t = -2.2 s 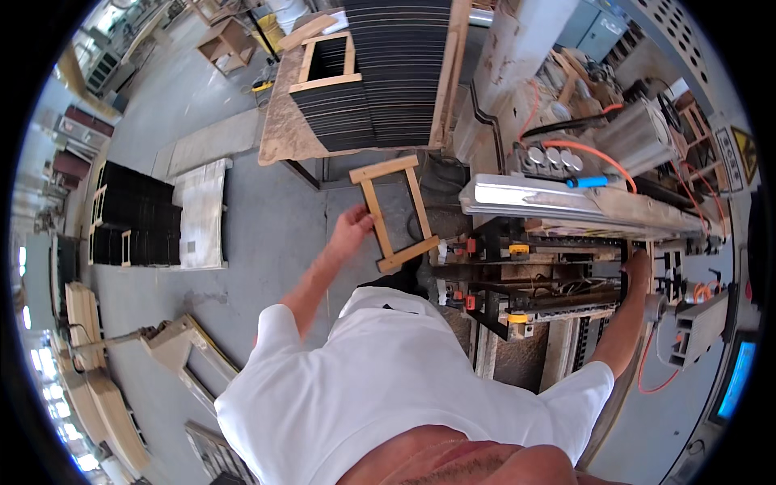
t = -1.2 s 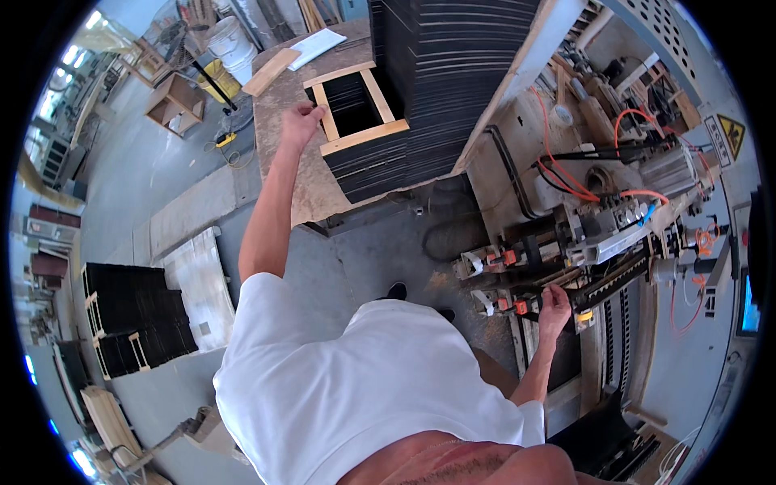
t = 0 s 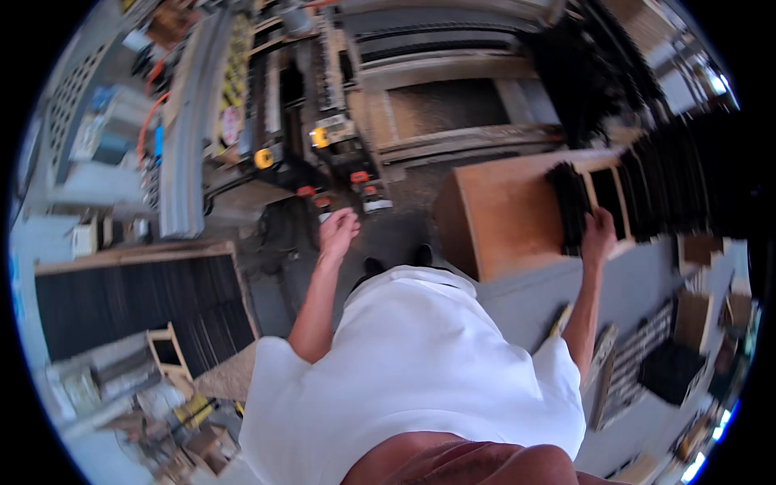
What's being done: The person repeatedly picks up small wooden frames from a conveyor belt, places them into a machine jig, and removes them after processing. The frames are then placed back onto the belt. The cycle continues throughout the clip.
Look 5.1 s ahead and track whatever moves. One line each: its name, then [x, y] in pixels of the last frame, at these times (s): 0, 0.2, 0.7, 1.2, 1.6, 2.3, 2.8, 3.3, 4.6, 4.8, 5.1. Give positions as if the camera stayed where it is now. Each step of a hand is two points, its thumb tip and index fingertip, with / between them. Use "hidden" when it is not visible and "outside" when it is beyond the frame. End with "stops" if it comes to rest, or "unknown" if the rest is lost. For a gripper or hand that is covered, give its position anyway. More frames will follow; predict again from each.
small wooden frame: [274, 29] [274, 29] [274, 29] [279, 35] [269, 81] [283, 124] [273, 214] [273, 235] [300, 229] [305, 230] [309, 231]
small wooden frame: [605, 204] [605, 184] [510, 114] [429, 85] [273, 43] [263, 62] [259, 67] [266, 51] [261, 34] [261, 34] [276, 32]
left hand: [353, 214]/[353, 210] [316, 184]/[317, 178] [277, 65]/[287, 69] [283, 46]/[286, 50] [290, 97]/[291, 95] [288, 150]/[289, 143] [285, 245]/[284, 235] [279, 262]/[281, 256] [305, 249]/[306, 246] [309, 247]/[312, 244] [314, 241]/[314, 241]
right hand: [590, 215]/[597, 209] [590, 201]/[598, 195] [525, 166]/[529, 155] [465, 140]/[467, 126] [332, 70]/[327, 62] [289, 81]/[280, 77] [287, 79]/[277, 78] [282, 65]/[274, 62] [277, 45]/[272, 44] [274, 47]/[268, 47] [289, 46]/[276, 40]

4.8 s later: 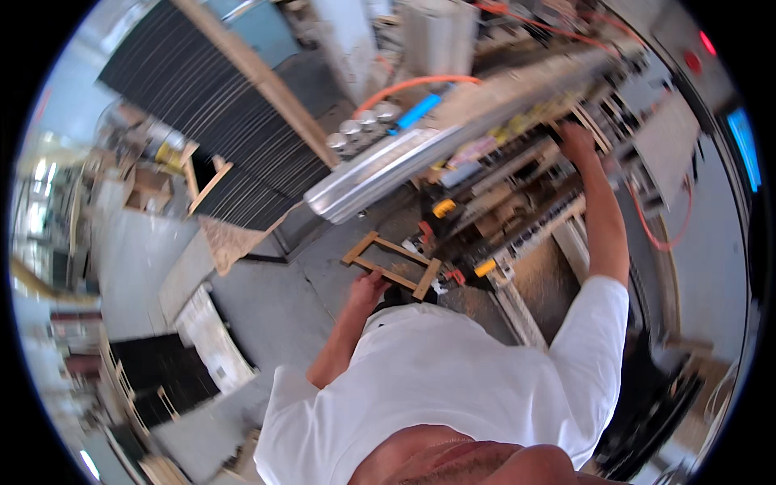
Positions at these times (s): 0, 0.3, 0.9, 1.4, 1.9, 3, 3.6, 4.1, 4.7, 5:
small wooden frame: [392, 264] [395, 264] [358, 261] [218, 227] [226, 155] [201, 169] stops
small wooden frame: [580, 131] [586, 140] hidden hidden hidden hidden [583, 139] [583, 139] [550, 178] [534, 181]
small wooden frame: outside outside outside outside outside outside outside [542, 457] [586, 243] [555, 185]
left hand: [377, 270]/[381, 267] [384, 268]/[385, 265] [350, 270]/[348, 266] [189, 255]/[195, 244] [195, 170]/[200, 170] [237, 183]/[231, 174] [472, 243]/[477, 235] [564, 139]/[559, 152] [533, 180]/[536, 182] [522, 192]/[531, 192]
right hand: [567, 142]/[565, 134] [571, 153]/[573, 133] [564, 131]/[566, 124] [573, 118]/[580, 112] [461, 240]/[464, 237] [516, 407]/[523, 406] [481, 484]/outside [507, 457]/[518, 459] [566, 277]/[573, 269] [543, 219]/[549, 207]

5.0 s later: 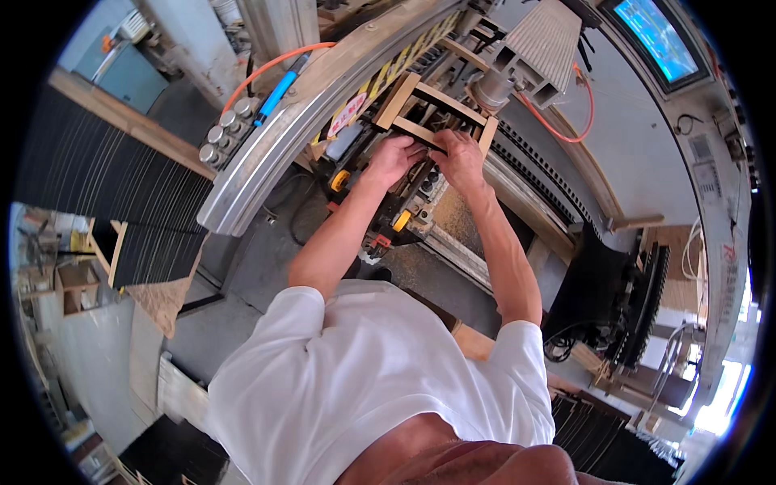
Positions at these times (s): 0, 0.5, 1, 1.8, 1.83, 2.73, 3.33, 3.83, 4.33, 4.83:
small wooden frame: [418, 122] [403, 154] [344, 234] [308, 253] [309, 253] [269, 261] [108, 281] [119, 223] [102, 249] [102, 249]
small wooden frame: [439, 118] [449, 102] [446, 86] [447, 65] [450, 65] [459, 71] hidden hidden [458, 78] [458, 78]
left hand: [411, 137]/[419, 134] [380, 162]/[384, 156] [311, 252]/[318, 240] [290, 263]/[293, 259] [291, 263]/[295, 260] [265, 276]/[262, 271] [93, 312]/[94, 302] [96, 244]/[99, 245] [242, 265]/[246, 259] [322, 272]/[323, 267]
right hand: [439, 154]/[441, 140] [440, 121]/[440, 111] [443, 102]/[440, 93] [449, 78]/[446, 76] [449, 79]/[446, 76] [455, 81]/[454, 71] [408, 64]/[415, 60] [359, 220]/[362, 215] [422, 277]/[428, 272] [511, 406]/[519, 408]

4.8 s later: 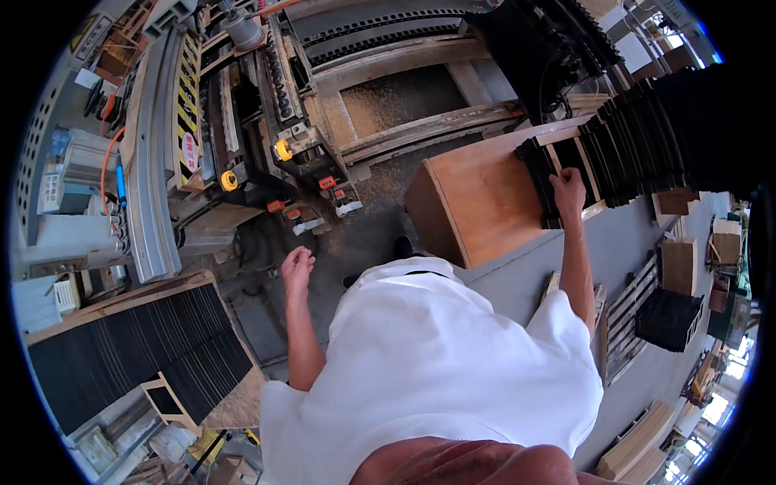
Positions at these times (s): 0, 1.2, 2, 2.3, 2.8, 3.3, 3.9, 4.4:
small wooden frame: [228, 48] [224, 49] [231, 97] [247, 115] [253, 210] [261, 248] [276, 237] [276, 236]
small wooden frame: [570, 172] [449, 102] [216, 74] [225, 62] [214, 61] [213, 50] stops
left hand: [306, 250]/[306, 247] [226, 59]/[236, 63] [239, 116]/[247, 106] [246, 135]/[250, 128] [261, 246]/[266, 234] [263, 277]/[267, 269] [279, 257]/[283, 252] [281, 252]/[285, 248]
right hand: [556, 178]/[565, 173] [466, 149]/[466, 135] [252, 100]/[242, 94] [251, 82]/[242, 79] [236, 71]/[227, 71] [229, 56]/[224, 57] [228, 61]/[223, 62] [224, 60]/[222, 60]

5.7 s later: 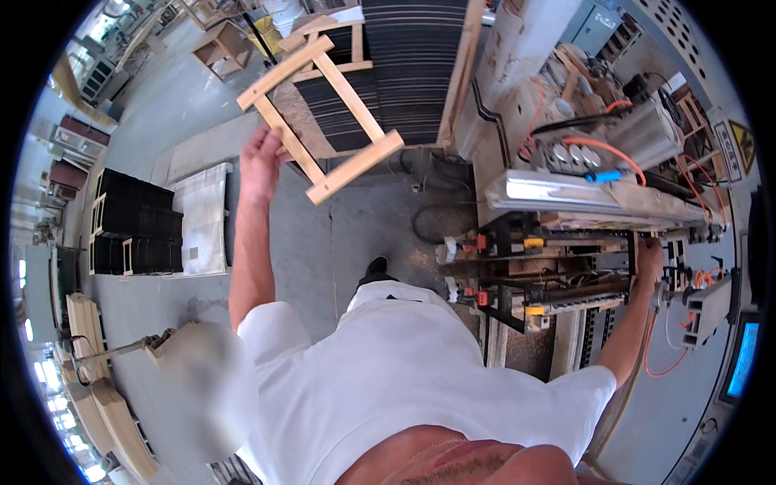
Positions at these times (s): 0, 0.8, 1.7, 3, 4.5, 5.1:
small wooden frame: [320, 119] [336, 42] [336, 36] [330, 47] stops
small wooden frame: [643, 257] hidden [639, 300] [639, 257] [527, 291] [468, 245]
small wooden frame: hidden hidden outside [498, 470] [633, 264] [646, 255]
left hand: [278, 129]/[287, 122] [337, 65]/[330, 47] [346, 61]/[352, 44] [631, 252]/[620, 257] [479, 273]/[490, 268] [434, 234]/[440, 232]
right hand: [642, 241]/[648, 241] [504, 281]/[507, 281] [485, 423]/[489, 425] [468, 462]/[481, 464] [616, 265]/[621, 258] [634, 256]/[637, 251]

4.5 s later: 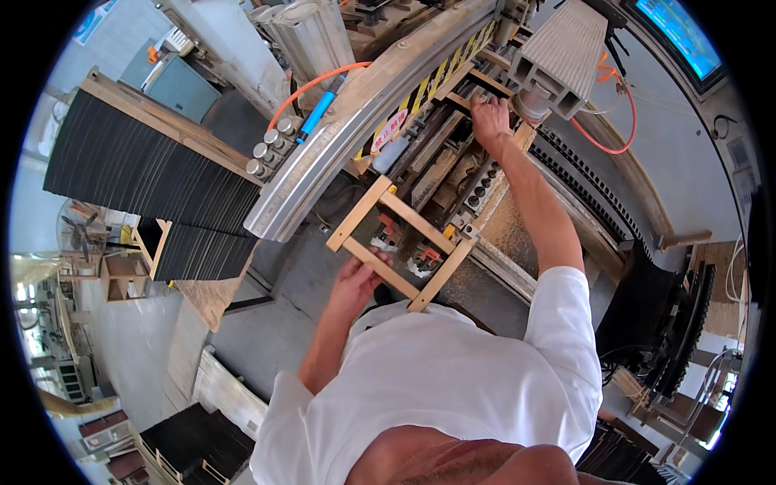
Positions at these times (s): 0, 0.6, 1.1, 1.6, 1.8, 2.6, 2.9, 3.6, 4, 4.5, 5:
small wooden frame: [401, 244] [341, 255] [360, 251] [333, 263] [304, 270] [149, 240] [156, 227] [146, 238] stops
small wooden frame: [487, 101] [498, 78] [496, 76] [502, 82] [501, 82] hidden hidden [504, 84] stops
small wooden frame: [547, 438] [547, 438] [547, 438] [547, 438] [547, 438] [547, 438] [547, 438] [547, 438] [547, 438] [549, 436] [562, 421]
left hand: [370, 264]/[377, 250] [324, 270]/[329, 262] [347, 265]/[351, 260] [327, 272]/[325, 265] [298, 284]/[295, 275] [133, 259]/[136, 253] [141, 239]/[140, 240] [159, 244]/[149, 233] [336, 280]/[338, 267] [412, 275]/[414, 264] [476, 122]/[475, 127]
right hand: [482, 116]/[480, 106] [495, 89]/[491, 83] [495, 88]/[492, 84] [491, 89]/[491, 80] [493, 87]/[489, 78] [413, 156]/[414, 148] [399, 234]/[401, 229] [428, 290]/[432, 285] [572, 396]/[580, 396] [533, 433]/[542, 432] [547, 421]/[555, 419]

